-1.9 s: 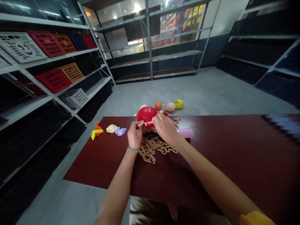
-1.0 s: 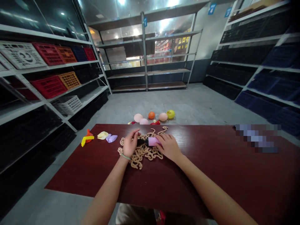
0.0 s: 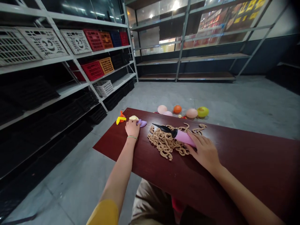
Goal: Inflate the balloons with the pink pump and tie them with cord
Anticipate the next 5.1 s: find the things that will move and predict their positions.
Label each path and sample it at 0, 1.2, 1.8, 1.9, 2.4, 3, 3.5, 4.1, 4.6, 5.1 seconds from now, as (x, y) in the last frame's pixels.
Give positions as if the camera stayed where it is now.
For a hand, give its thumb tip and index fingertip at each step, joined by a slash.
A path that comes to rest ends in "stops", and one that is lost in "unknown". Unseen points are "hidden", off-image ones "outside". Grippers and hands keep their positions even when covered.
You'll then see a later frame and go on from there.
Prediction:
pink hand pump: (183, 137) (195, 133) (197, 131) (198, 130) (198, 130) (198, 130) (198, 130) (196, 131) (189, 134) (189, 134)
purple balloon: (142, 123) (156, 121) (163, 124) (163, 124) (165, 125) (165, 125) (157, 117) stops
left hand: (140, 123)/(138, 122) (155, 112)/(156, 114) (164, 119)/(158, 112) (165, 119)/(158, 111) (165, 121)/(164, 114) (164, 121)/(167, 117) (157, 115)/(159, 115) (155, 115)/(158, 111) (156, 115)/(154, 110) (160, 115)/(155, 110)
right hand: (187, 144)/(188, 132) (196, 140)/(200, 130) (198, 139)/(201, 129) (199, 138)/(202, 129) (199, 138)/(203, 129) (199, 138)/(202, 129) (199, 138)/(203, 128) (198, 139)/(201, 129) (193, 142)/(194, 132) (194, 142)/(194, 131)

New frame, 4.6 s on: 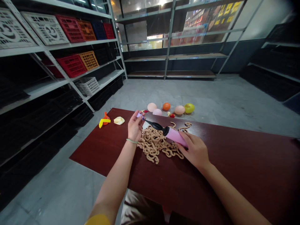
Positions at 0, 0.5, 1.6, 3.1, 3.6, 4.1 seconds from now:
pink hand pump: (174, 135) (174, 135) (175, 134) (185, 133) (180, 132) (178, 132)
purple balloon: (140, 116) (142, 116) (148, 115) hidden (136, 73) (135, 78)
left hand: (142, 116)/(139, 110) (145, 116)/(140, 110) (149, 119)/(153, 118) unknown
right hand: (179, 143)/(179, 132) (179, 142)/(180, 131) (178, 141)/(180, 130) (182, 139)/(187, 130) (178, 140)/(181, 130) (179, 140)/(181, 130)

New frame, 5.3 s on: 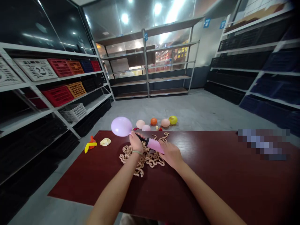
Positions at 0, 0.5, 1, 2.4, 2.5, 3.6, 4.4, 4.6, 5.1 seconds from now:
purple balloon: (121, 126) (121, 116) (100, 113) (99, 110) (112, 120) (115, 111) (115, 118) (98, 121) (95, 125)
left hand: (134, 129)/(136, 132) (133, 124)/(136, 128) (117, 121)/(117, 124) (118, 122)/(118, 125) (130, 125)/(131, 128) (130, 124)/(131, 127) (131, 129)/(134, 131) (119, 129)/(121, 131) (114, 134)/(118, 137)

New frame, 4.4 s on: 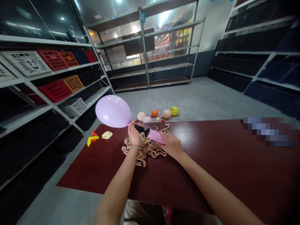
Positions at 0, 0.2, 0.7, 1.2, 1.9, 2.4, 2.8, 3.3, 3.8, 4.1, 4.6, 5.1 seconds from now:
purple balloon: (113, 111) (96, 115) (93, 119) (119, 109) (146, 116) (148, 119) (152, 113) (151, 113) (150, 118) (148, 120) (155, 120) (149, 123)
beige cord piece: hidden hidden hidden hidden hidden hidden hidden hidden hidden hidden (160, 140) (155, 124)
left hand: (131, 122)/(134, 124) (118, 122)/(121, 125) (114, 128)/(118, 130) (127, 129)/(130, 135) (141, 135)/(140, 139) (140, 132)/(138, 137) (136, 129)/(137, 135) (139, 131)/(139, 134) (137, 131)/(138, 133) (139, 131)/(139, 133) (141, 133)/(141, 134) (140, 133)/(141, 133)
right hand: (157, 141)/(159, 132) (159, 139)/(161, 130) (158, 142)/(156, 132) (159, 141)/(156, 134) (141, 131)/(128, 130) (140, 131)/(136, 127) (144, 128)/(137, 127) (148, 130)/(135, 128) (155, 149)/(154, 148) (157, 154)/(157, 152) (160, 138)/(160, 136) (146, 116)/(145, 117)

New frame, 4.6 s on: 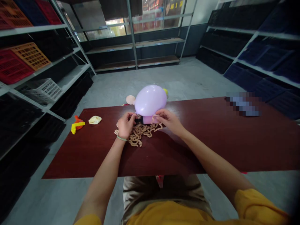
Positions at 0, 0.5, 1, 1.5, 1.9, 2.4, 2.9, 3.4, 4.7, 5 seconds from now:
purple balloon: (150, 100) (144, 103) (145, 104) (145, 104) (146, 103) (140, 98) (128, 90) (130, 95) (130, 101) (133, 100)
beige cord piece: (157, 120) (152, 103) (131, 108) (131, 108) (134, 109) (128, 109) (128, 111) (129, 110) (132, 112) (132, 111)
left hand: (135, 114)/(136, 116) (134, 115)/(135, 115) (132, 114)/(132, 112) (132, 113)/(133, 113) (131, 113)/(132, 113) (125, 110)/(127, 113) (124, 110)/(126, 112) (123, 111)/(124, 112) (133, 115)/(135, 115) (133, 115)/(133, 117)
right hand: (157, 118)/(156, 116) (141, 94)/(140, 96) (128, 102)/(126, 102) (129, 102)/(126, 102) (127, 106)/(126, 102) (134, 109)/(131, 111) (127, 118)/(131, 114) (135, 111)/(137, 114) (130, 105)/(136, 109) (124, 112)/(130, 115)

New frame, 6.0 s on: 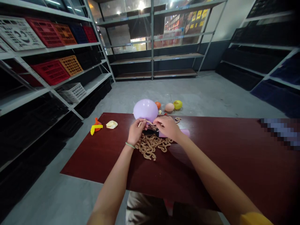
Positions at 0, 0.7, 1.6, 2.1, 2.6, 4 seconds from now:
purple balloon: (145, 111) (150, 112) (145, 111) (152, 111) stops
beige cord piece: (149, 122) (154, 126) (150, 127) (153, 128) (152, 124) (153, 122)
left hand: (147, 121)/(147, 122) (153, 129)/(151, 128) (147, 126)/(147, 124) (148, 127)/(148, 126) (149, 125)/(148, 124) (150, 123)/(149, 125)
right hand: (157, 122)/(154, 123) (154, 125)/(153, 126) (150, 125)/(151, 126) (152, 125)/(153, 127) (158, 122)/(157, 123) (159, 119)/(158, 121)

